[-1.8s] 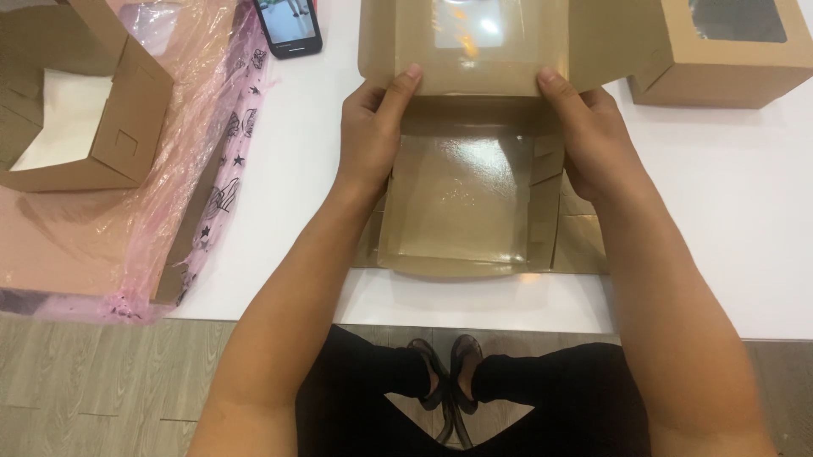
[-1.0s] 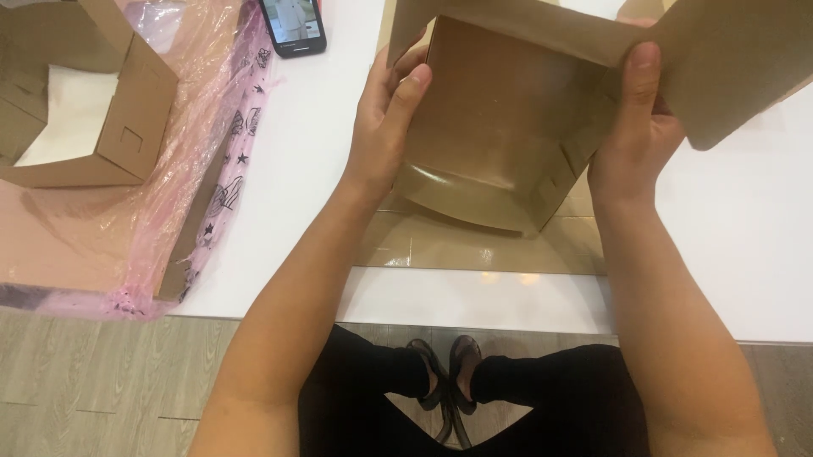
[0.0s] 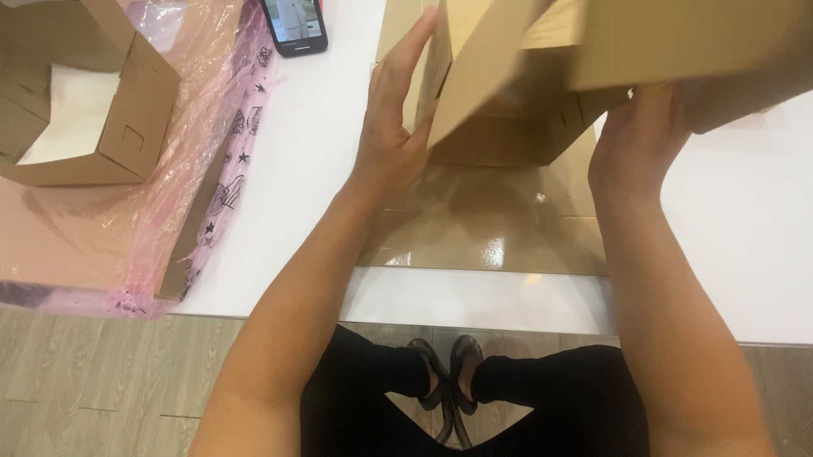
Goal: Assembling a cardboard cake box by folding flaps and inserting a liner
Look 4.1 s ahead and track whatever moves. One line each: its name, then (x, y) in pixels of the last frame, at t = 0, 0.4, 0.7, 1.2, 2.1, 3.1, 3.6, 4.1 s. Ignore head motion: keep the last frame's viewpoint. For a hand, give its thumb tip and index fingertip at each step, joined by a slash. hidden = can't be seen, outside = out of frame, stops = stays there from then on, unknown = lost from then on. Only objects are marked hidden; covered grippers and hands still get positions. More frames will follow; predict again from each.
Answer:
brown cardboard cake box with window lid: (533, 63) (527, 57) (531, 54) (533, 55) (520, 52) (500, 42) (504, 42) (516, 40)
left hand: (434, 93)/(425, 25) (434, 84)/(415, 16) (441, 95)/(435, 36) (462, 112)/(449, 37) (416, 75)/(426, 84) (399, 66)/(408, 48) (413, 64)/(423, 58) (413, 74)/(415, 27)
right hand: (633, 89)/(636, 96) (631, 39)/outside (636, 46)/(648, 23) (654, 37)/(653, 15) (628, 47)/(645, 22) (589, 55)/(624, 30) (589, 49)/(609, 31) (585, 56)/(585, 44)

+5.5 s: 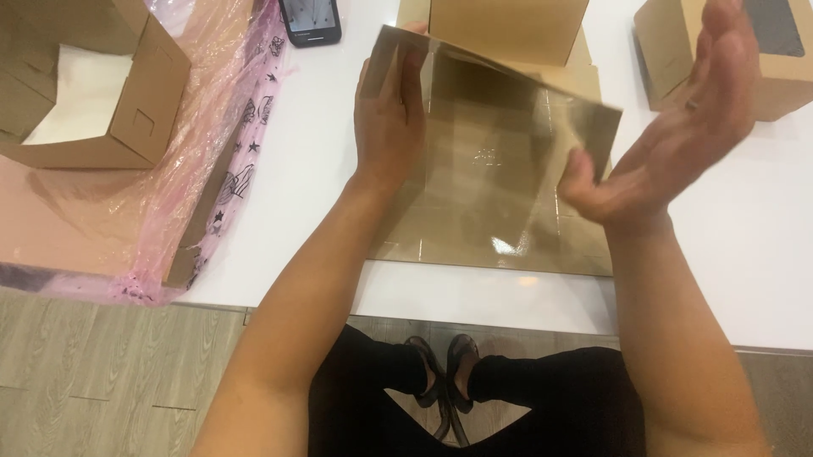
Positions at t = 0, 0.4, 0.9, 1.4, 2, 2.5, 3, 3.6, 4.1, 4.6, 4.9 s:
brown cardboard cake box with window lid: (502, 70) (485, 55) (528, 61) (531, 55) (548, 56) (536, 56) (536, 58) (538, 62) (540, 63) (545, 60) (550, 56)
left hand: (407, 62)/(421, 29) (407, 62)/(419, 34) (462, 116)/(488, 60) (477, 97)/(481, 79) (493, 106)/(496, 87) (495, 103)/(496, 90) (496, 106)/(497, 97) (493, 107)/(495, 97) (493, 109)/(498, 99) (503, 107)/(504, 94) (493, 106)/(502, 99)
right hand: (590, 141)/(731, 36) (467, 195)/(462, 192) (466, 155)/(478, 154) (533, 112)/(542, 109) (506, 130)/(518, 125) (506, 126)/(516, 115) (509, 127)/(521, 120) (499, 127)/(511, 104) (497, 128)/(507, 109) (506, 125)/(517, 107) (505, 124)/(516, 107)

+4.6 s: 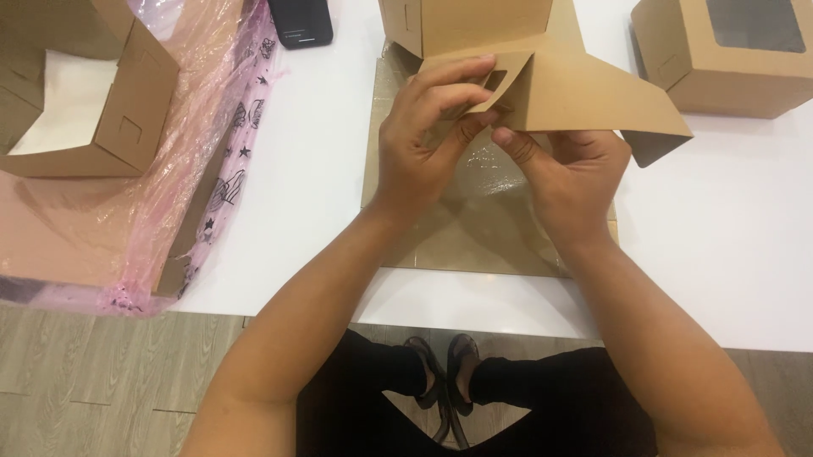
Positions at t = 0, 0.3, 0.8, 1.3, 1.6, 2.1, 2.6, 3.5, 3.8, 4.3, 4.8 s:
brown cardboard cake box with window lid: (533, 63) (539, 58) (535, 57) (534, 62) (533, 66) (560, 64) (566, 71) (566, 71) (580, 68) (595, 63) (585, 65)
left hand: (491, 111)/(491, 99) (481, 110)/(489, 104) (483, 106)/(487, 105) (480, 109)/(485, 101) (482, 113)/(486, 100) (526, 132)/(515, 84) (510, 122)/(516, 92) (517, 130)/(526, 87) (502, 142)/(537, 113) (504, 141)/(538, 109) (502, 144)/(537, 116)
right hand: (495, 130)/(506, 111) (494, 129)/(505, 110) (521, 132)/(528, 108) (510, 137)/(508, 115) (498, 129)/(511, 122) (532, 114)/(552, 103) (526, 115)/(552, 104) (527, 116)/(571, 89) (556, 99)/(580, 97) (539, 107)/(582, 83) (531, 110)/(573, 88)

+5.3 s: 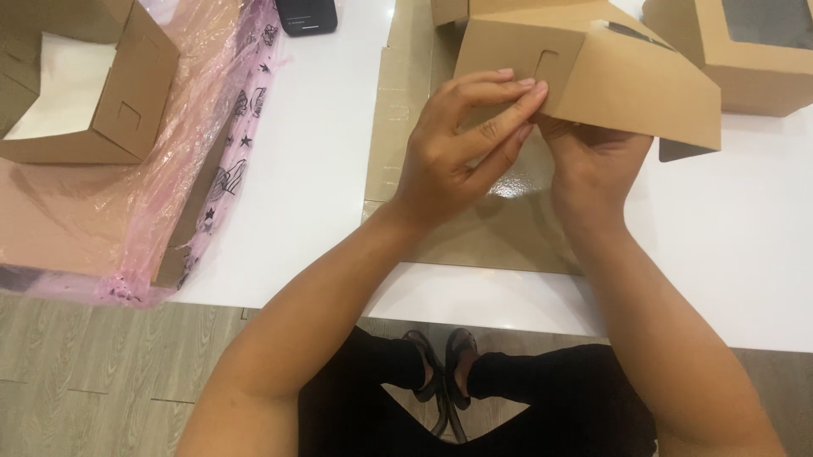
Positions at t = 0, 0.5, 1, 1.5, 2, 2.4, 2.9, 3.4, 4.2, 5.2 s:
brown cardboard cake box with window lid: (578, 53) (580, 56) (538, 23) (529, 21) (518, 28) (494, 34) (465, 45) (485, 34) (483, 41) (466, 59)
left hand: (523, 118)/(537, 94) (501, 104)/(507, 41) (441, 74)/(425, 10) (426, 74)/(405, 5) (411, 69)/outside (410, 77)/(440, 59) (530, 155)/(515, 140) (516, 126)/(519, 104) (500, 117)/(506, 107) (499, 127)/(501, 123)
right hand: (532, 102)/(570, 65) (517, 120)/(513, 97) (518, 124)/(492, 112) (597, 68)/(694, 1) (608, 58)/(650, 10) (592, 68)/(614, 43) (512, 115)/(556, 75) (533, 93)/(566, 71) (565, 96)/(585, 82) (556, 101)/(556, 113)

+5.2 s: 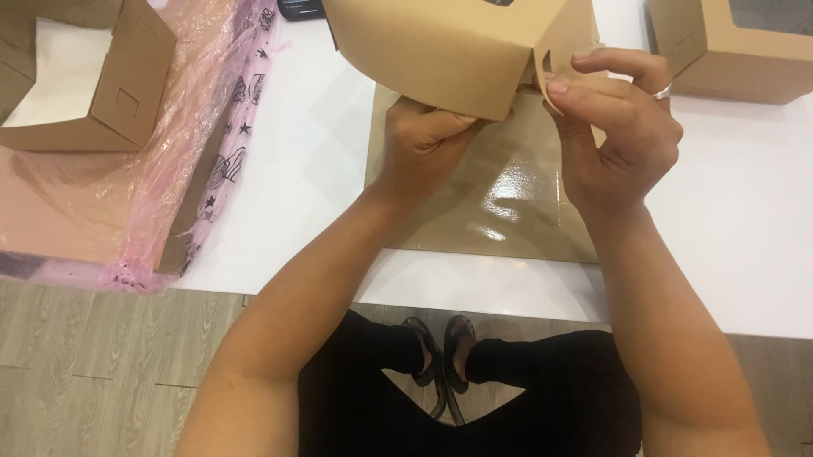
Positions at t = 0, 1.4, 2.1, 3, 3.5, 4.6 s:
brown cardboard cake box with window lid: (464, 44) (456, 35) (460, 38) (470, 39) (485, 36) (478, 41)
left hand: (496, 114)/(498, 110) (504, 122)/(503, 129) (509, 129)/(504, 119) (510, 130)/(508, 124) (515, 126)/(518, 112) (514, 129)/(513, 109)
right hand: (553, 88)/(553, 100) (539, 104)/(615, 60) (533, 114)/(622, 59) (543, 112)/(632, 60) (549, 97)/(631, 67) (547, 99)/(623, 73)

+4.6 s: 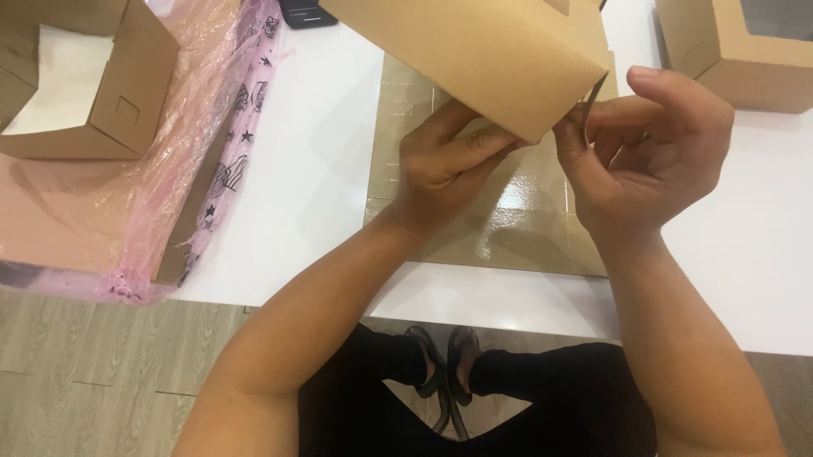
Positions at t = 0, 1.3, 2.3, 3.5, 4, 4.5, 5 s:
brown cardboard cake box with window lid: (489, 51) (484, 46) (474, 61) (461, 60) (468, 52) (481, 55) (477, 55)
left hand: (525, 141)/(526, 120) (511, 126)/(520, 134) (529, 146)/(519, 155) (511, 138)/(509, 147) (525, 150)/(539, 121) (538, 157)/(554, 137) (539, 155)/(558, 128)
right hand: (560, 110)/(643, 84) (552, 104)/(613, 91) (542, 123)/(609, 72) (561, 105)/(565, 119) (557, 90)/(584, 103) (568, 96)/(580, 115) (583, 119)/(596, 92)

